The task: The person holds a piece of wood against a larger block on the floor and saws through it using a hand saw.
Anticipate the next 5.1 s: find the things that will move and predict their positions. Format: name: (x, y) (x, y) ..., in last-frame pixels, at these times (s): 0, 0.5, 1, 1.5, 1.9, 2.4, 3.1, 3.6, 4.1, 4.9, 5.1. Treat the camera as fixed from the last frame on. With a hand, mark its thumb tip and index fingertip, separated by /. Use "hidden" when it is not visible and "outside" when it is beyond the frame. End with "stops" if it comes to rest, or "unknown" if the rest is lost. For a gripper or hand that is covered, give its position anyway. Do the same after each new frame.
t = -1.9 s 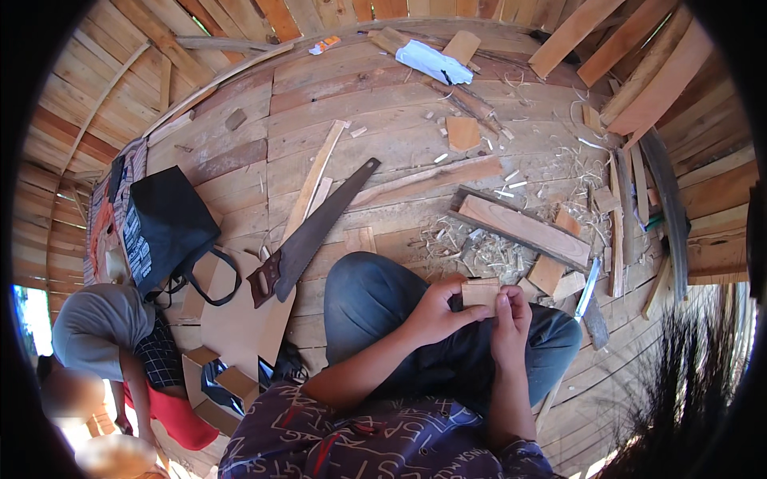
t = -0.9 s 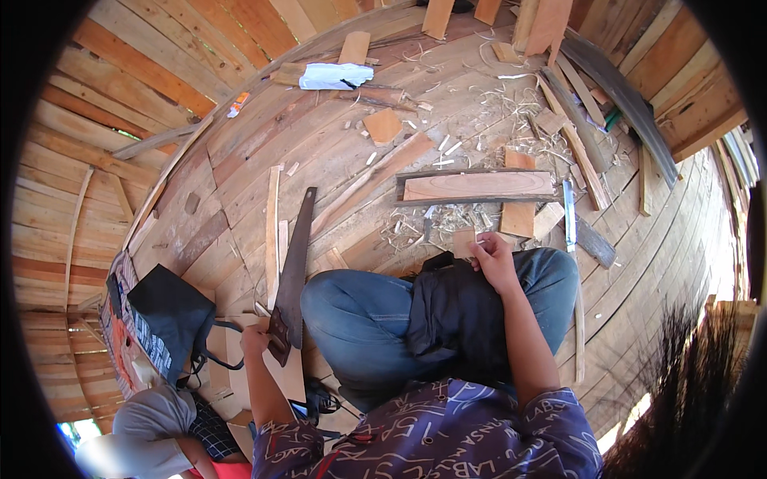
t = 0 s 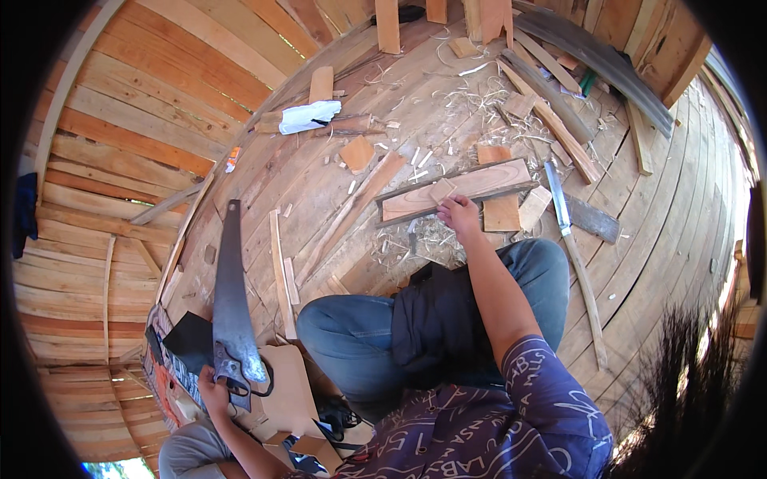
hand saw with dark wooden handle: (234, 309) (253, 200) (467, 162) (556, 166) (568, 175) (569, 174) (551, 180) (546, 178) (553, 182) (572, 192) (568, 190)
small square wood piece: (443, 192) (427, 169) stops
wedge-shaped wood piece: hidden hidden hidden hidden hidden (428, 214) (401, 221) (401, 217) (444, 205) (504, 177) (506, 177)
left hand: (221, 379)/(217, 378) (282, 297)/(274, 290) (461, 237)/(458, 234) (494, 233)/(483, 227) (488, 263)/(475, 236) (428, 224)/(414, 195) (402, 230)/(389, 215) (396, 222)/(403, 230) (447, 218)/(433, 208) (505, 190)/(491, 164) (503, 190)/(493, 165)
right hand: (444, 197)/(447, 197) (408, 242)/(407, 233) (473, 280)/(470, 249) (546, 243)/(558, 237) (551, 241)/(559, 234) (553, 231)/(559, 227) (542, 227)/(537, 208) (540, 227)/(531, 203) (544, 229)/(541, 213) (591, 266)/(598, 255) (592, 264)/(598, 255)

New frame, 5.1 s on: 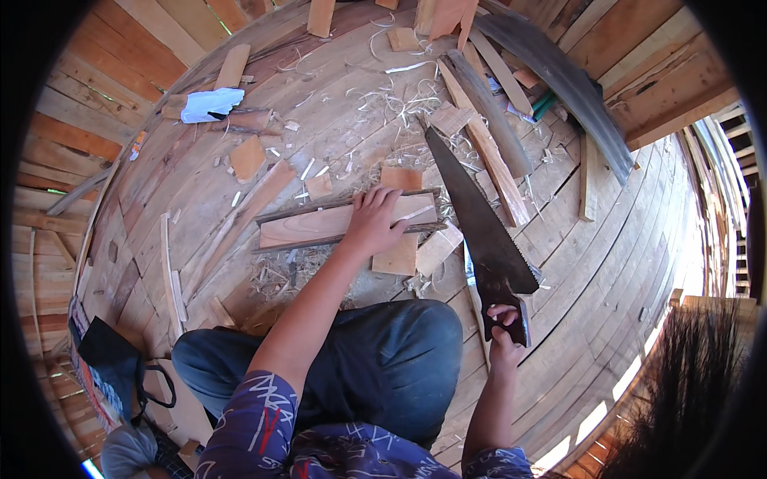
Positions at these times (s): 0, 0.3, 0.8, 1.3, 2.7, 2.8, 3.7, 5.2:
hand saw with dark wooden handle: (485, 237) (470, 243) (456, 239) (460, 239) (488, 243) (494, 243) (483, 225) (455, 223)
right hand: (495, 332)/(505, 323) (496, 329)/(495, 324) (464, 341)/(475, 328) (457, 331)/(459, 321) (502, 329)/(504, 328) (512, 322)/(516, 329) (529, 320)/(526, 337) (485, 304)/(485, 315)

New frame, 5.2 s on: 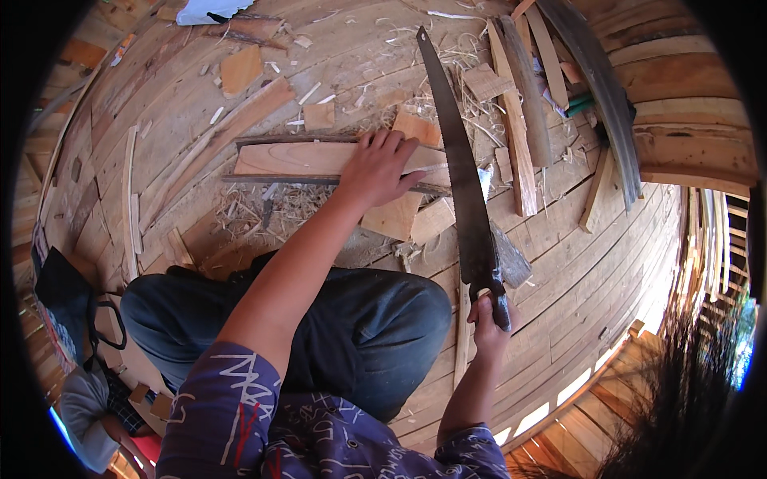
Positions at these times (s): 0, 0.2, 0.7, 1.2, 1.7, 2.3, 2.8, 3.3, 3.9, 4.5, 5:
hand saw with dark wooden handle: (469, 198) (467, 195) (463, 199) (460, 202) (461, 202) (463, 216) (462, 220) (455, 204) (456, 196) (456, 186) (458, 201)
right hand: (481, 295)/(477, 305) (479, 285)/(477, 300) (469, 290)/(475, 307) (462, 297)/(471, 311) (467, 294)/(474, 307) (472, 318)/(475, 326) (468, 320)/(474, 334) (457, 298)/(466, 313) (458, 288)/(467, 305) (461, 278)/(468, 294) (462, 295)/(467, 309)

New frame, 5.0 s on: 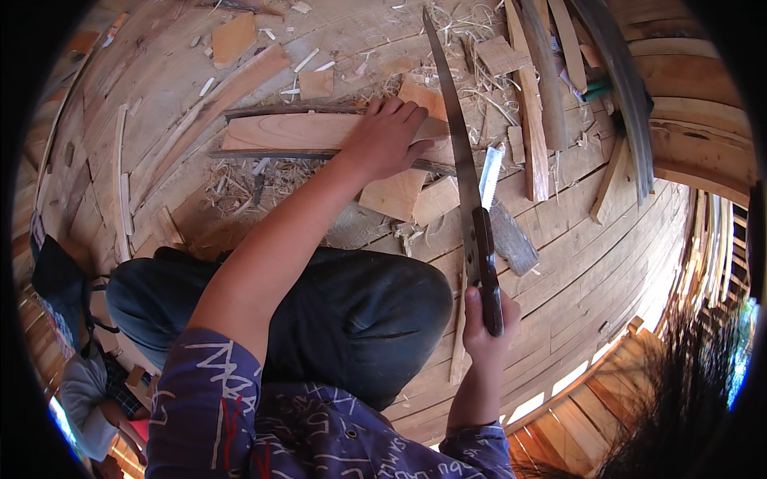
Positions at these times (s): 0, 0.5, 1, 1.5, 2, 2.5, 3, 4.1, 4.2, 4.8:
hand saw with dark wooden handle: (467, 182) (475, 217) (461, 171) (471, 188) (482, 220) (480, 208) (469, 163) (467, 161) (467, 158) (470, 164)
right hand: (466, 287)/(471, 301) (473, 340)/(477, 354) (462, 271)/(468, 291) (473, 297)/(477, 316) (486, 341)/(487, 349) (477, 326)/(482, 338) (476, 271)/(479, 292) (472, 268)/(476, 288) (473, 267)/(477, 288) (478, 274)/(479, 296)

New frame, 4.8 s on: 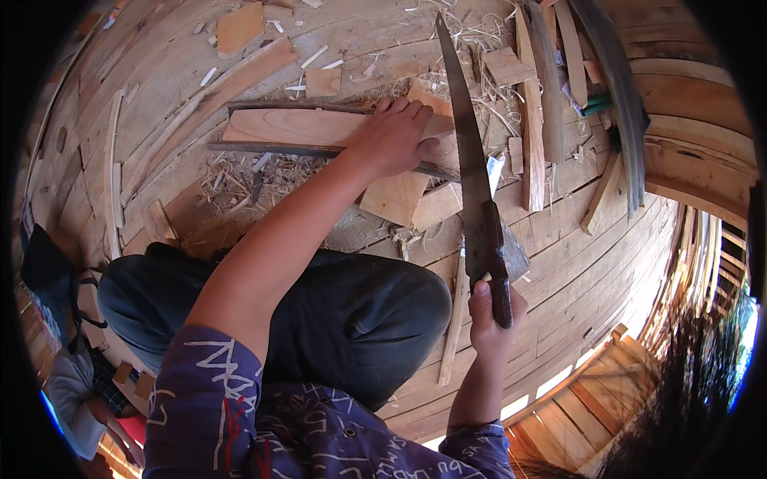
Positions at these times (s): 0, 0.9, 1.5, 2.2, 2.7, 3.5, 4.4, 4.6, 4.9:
hand saw with dark wooden handle: (473, 174) (460, 247) (402, 226) (462, 160) (448, 154) (453, 163) (455, 170) (483, 171) (516, 190)
wedge-shaped wood piece: (439, 126) (417, 129) (268, 172) (309, 58) (323, 68) stops
long rough wooden strip: (212, 92) (212, 92) (212, 92) (212, 92) (212, 92) (178, 89) (75, 99) (110, 67) (244, 87)
left hand: (431, 143)/(427, 113) (401, 155)/(398, 120) (243, 208)/(232, 186) (291, 79)/(273, 56) (158, 150)/(156, 119) (98, 166)/(95, 145) unknown
right hand: (476, 282)/(476, 302) (457, 379)/(461, 395) (414, 340)/(423, 355) (434, 274)/(441, 291) (432, 265)/(441, 275) (432, 265)/(443, 266) (428, 263)/(437, 269) (441, 260)/(445, 267) (468, 266)/(461, 277)

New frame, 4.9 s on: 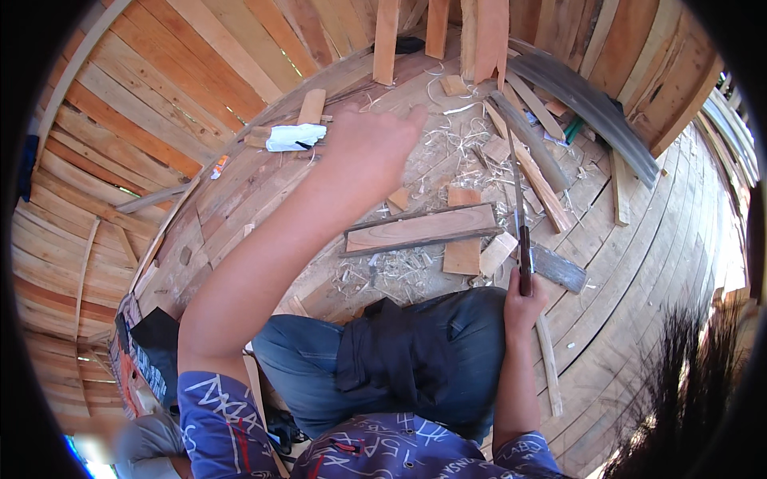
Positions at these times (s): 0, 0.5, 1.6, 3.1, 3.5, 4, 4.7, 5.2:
hand saw with dark wooden handle: (520, 210) (560, 247) (563, 256) (584, 275) (566, 283) (544, 255) (496, 234) (493, 237)
long rough wooden strip: (367, 203) (435, 221) (437, 196) (404, 236) (405, 244) (409, 242) (385, 266) (380, 270)
left hand: (390, 158)/(405, 130) (517, 229)/(528, 216) (419, 212)/(418, 192) (366, 277)/(349, 252) (369, 291)/(358, 260) (423, 263)/(398, 227) (459, 240)/(434, 210) (459, 240)/(434, 210)
right hand: (517, 271)/(519, 283) (553, 305)/(550, 317) (559, 320)/(557, 329) (565, 352)/(564, 365) (556, 351)/(556, 362) (550, 328)/(552, 342) (544, 302)/(553, 316) (540, 297)/(546, 311)

